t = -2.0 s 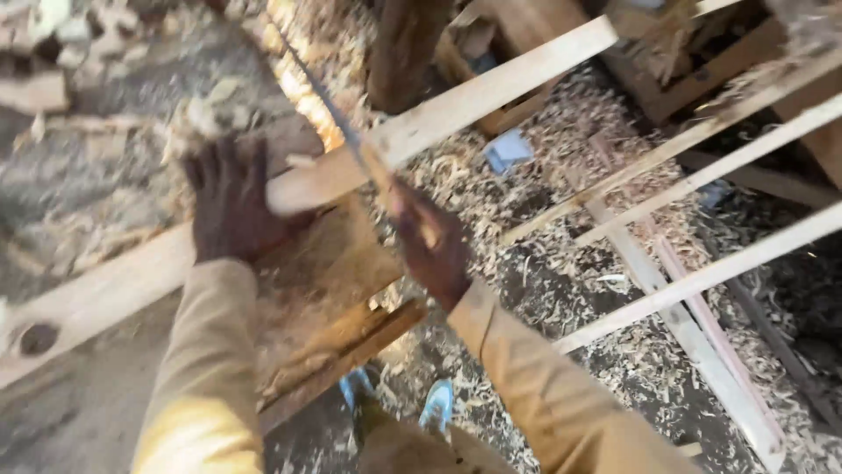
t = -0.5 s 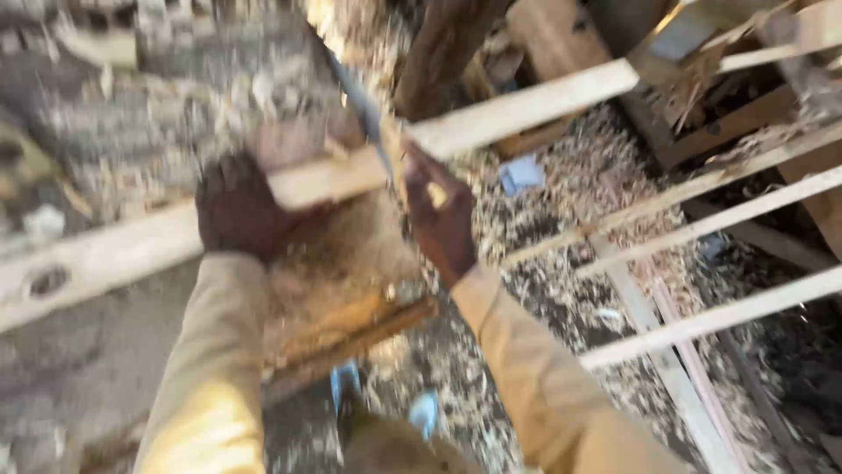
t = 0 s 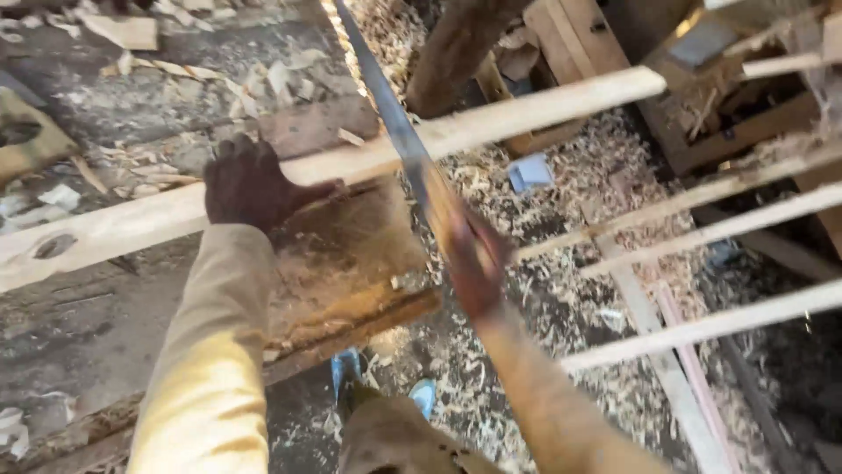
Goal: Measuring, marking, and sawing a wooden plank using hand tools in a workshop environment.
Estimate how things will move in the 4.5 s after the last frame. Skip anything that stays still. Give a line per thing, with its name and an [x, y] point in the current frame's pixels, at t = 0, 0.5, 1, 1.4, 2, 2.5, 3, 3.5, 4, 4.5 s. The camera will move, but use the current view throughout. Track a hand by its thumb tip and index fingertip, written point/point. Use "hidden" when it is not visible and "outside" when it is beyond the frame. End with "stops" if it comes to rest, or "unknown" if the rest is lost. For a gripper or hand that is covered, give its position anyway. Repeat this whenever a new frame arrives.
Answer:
hand saw with wooden handle: [414, 165] [462, 270] [477, 309] [435, 172] [422, 172] [445, 189] [421, 127] [418, 126] [438, 162] [473, 238]
wooden plank with large dark knot: [263, 187] [257, 192] [266, 192] [280, 192] [269, 221] [270, 185] [276, 190] [279, 193] [284, 191] [288, 184]
left hand: [337, 193]/[260, 160] [338, 186]/[260, 187] [340, 186]/[255, 194] [294, 170]/[277, 137] [350, 245]/[314, 148] [352, 193]/[299, 106] [348, 199]/[301, 113] [360, 202]/[303, 118] [362, 198]/[307, 117] [368, 192]/[313, 115]
right hand: [464, 241]/[457, 216] [510, 372]/[518, 344] [547, 429]/[540, 399] [470, 238]/[468, 209] [469, 240]/[461, 209] [497, 275]/[490, 240] [463, 186]/[460, 158] [458, 181]/[446, 155] [472, 225]/[453, 196] [514, 325]/[504, 305]

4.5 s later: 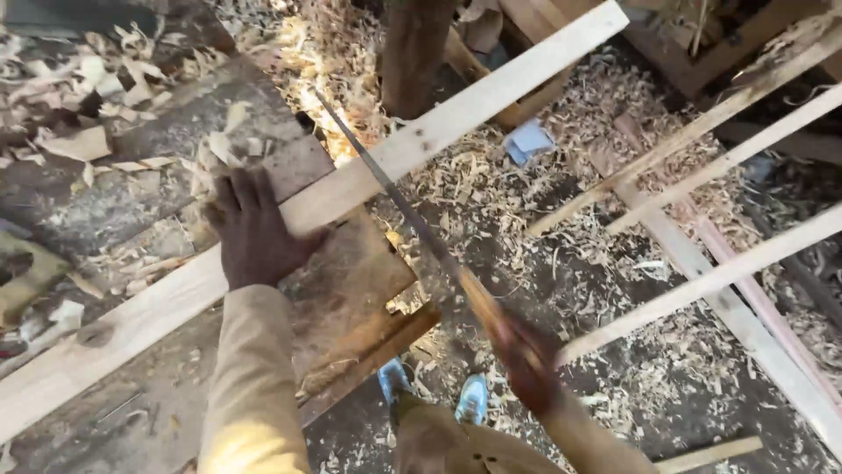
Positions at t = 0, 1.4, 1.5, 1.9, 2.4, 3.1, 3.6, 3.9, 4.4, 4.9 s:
hand saw with wooden handle: [438, 250] [399, 244] [417, 273] [375, 213] [379, 179] [371, 148] [391, 168] [381, 164] [374, 156] [406, 191]
right hand: [499, 329]/[485, 310] [488, 304]/[477, 283] [533, 342]/[513, 308] [476, 264]/[467, 247] [456, 223]/[434, 187] [383, 152]/[376, 133] [428, 196]/[420, 179] [432, 165]/[421, 146] [387, 108]/[389, 99] [442, 211]/[435, 185]

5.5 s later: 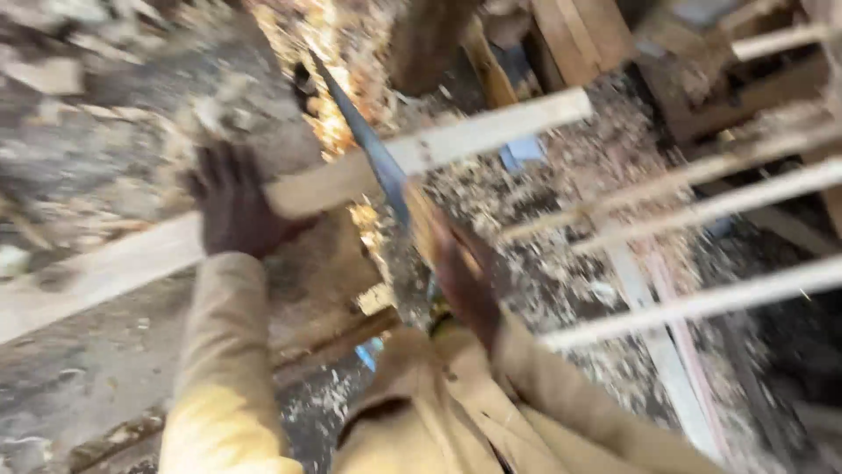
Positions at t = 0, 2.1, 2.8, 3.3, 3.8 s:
hand saw with wooden handle: [388, 178] [179, 25] stops
wooden plank with large dark knot: [230, 221] [115, 279] [115, 279] [68, 286] outside
short wooden plank offcut: hidden [213, 320] outside outside outside
left hand: [321, 227]/[244, 148] [250, 347]/[255, 291] outside outside outside
right hand: [456, 234]/[437, 206] [136, 267]/[159, 252] outside [149, 282]/[98, 230] [30, 236]/[4, 169]

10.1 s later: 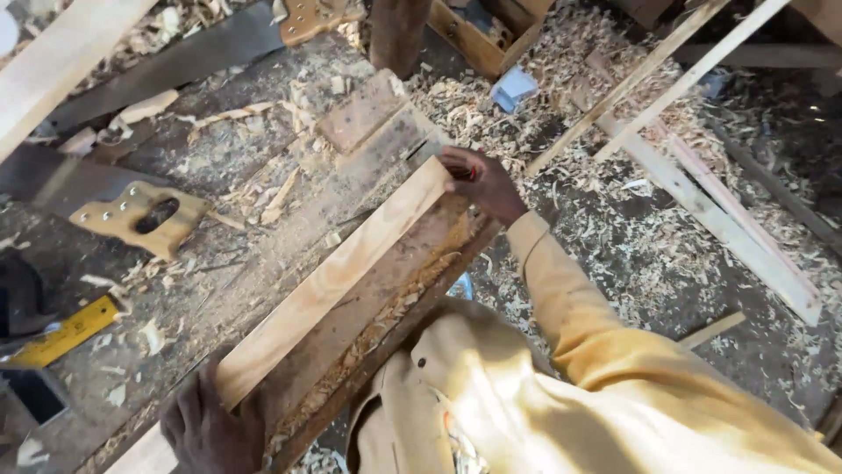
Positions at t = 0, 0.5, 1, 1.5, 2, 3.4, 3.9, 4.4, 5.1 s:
long pale wooden plank: [250, 362] [175, 442] [232, 379] [286, 325] [286, 319] [302, 297] hidden hidden [330, 334]
yellow and black try square: [50, 345] [50, 345] [50, 345] [441, 200] [437, 176] [438, 166] [462, 167] [485, 168] [450, 176]
short red pencil: [441, 205] [470, 174] [485, 225] [477, 207] [495, 169] [473, 156] hidden hidden hidden
left hand: [255, 388]/[221, 354] [233, 359]/[205, 359] [81, 395]/[47, 405] [460, 246]/[433, 211] [460, 210]/[440, 168] [465, 205]/[442, 161] unknown
right hand: [444, 185]/[444, 150] [450, 183]/[440, 157] [460, 225]/[454, 220] [468, 207]/[459, 196] [500, 165]/[493, 142] [468, 160]/[471, 174] unknown

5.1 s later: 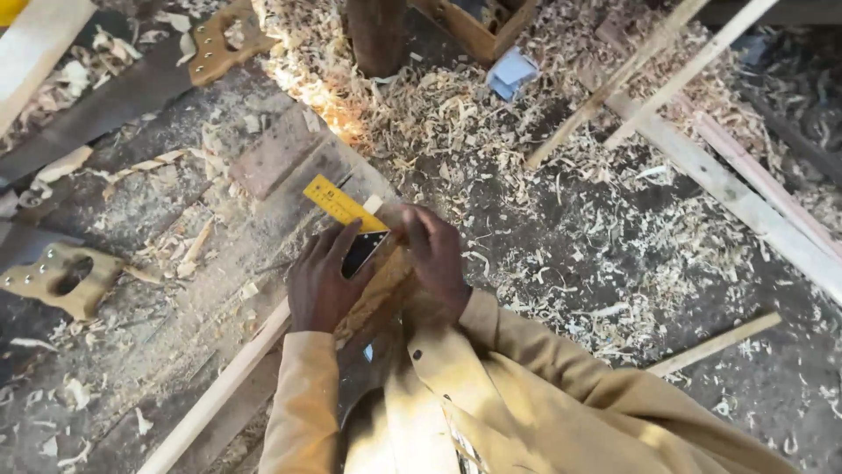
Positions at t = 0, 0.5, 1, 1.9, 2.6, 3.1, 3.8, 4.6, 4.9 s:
long pale wooden plank: [217, 392] [223, 387] [227, 385] [230, 389] [240, 390] [228, 380] [227, 383] [140, 457] outside
yellow and black try square: [353, 215] [356, 208] [358, 208] [433, 186] [374, 230] [380, 220] [375, 219] [311, 214] [116, 216]
short red pencil: hidden [391, 200] [396, 213] hidden hidden [431, 209] [370, 195] hidden hidden
left hand: [369, 255]/[357, 219] [370, 254]/[362, 213] [371, 254]/[362, 212] [351, 263]/[340, 233] [401, 269]/[373, 227] [402, 260]/[374, 221] [390, 266]/[369, 225] [331, 313]/[265, 281] [301, 324]/[258, 302]
right hand: [407, 212]/[395, 200] [398, 198]/[379, 182] [396, 210]/[380, 205] [450, 204]/[443, 207] [400, 239]/[395, 236] [439, 212]/[425, 203] [381, 197]/[364, 186] [331, 234]/[336, 235] [141, 222]/[163, 232]

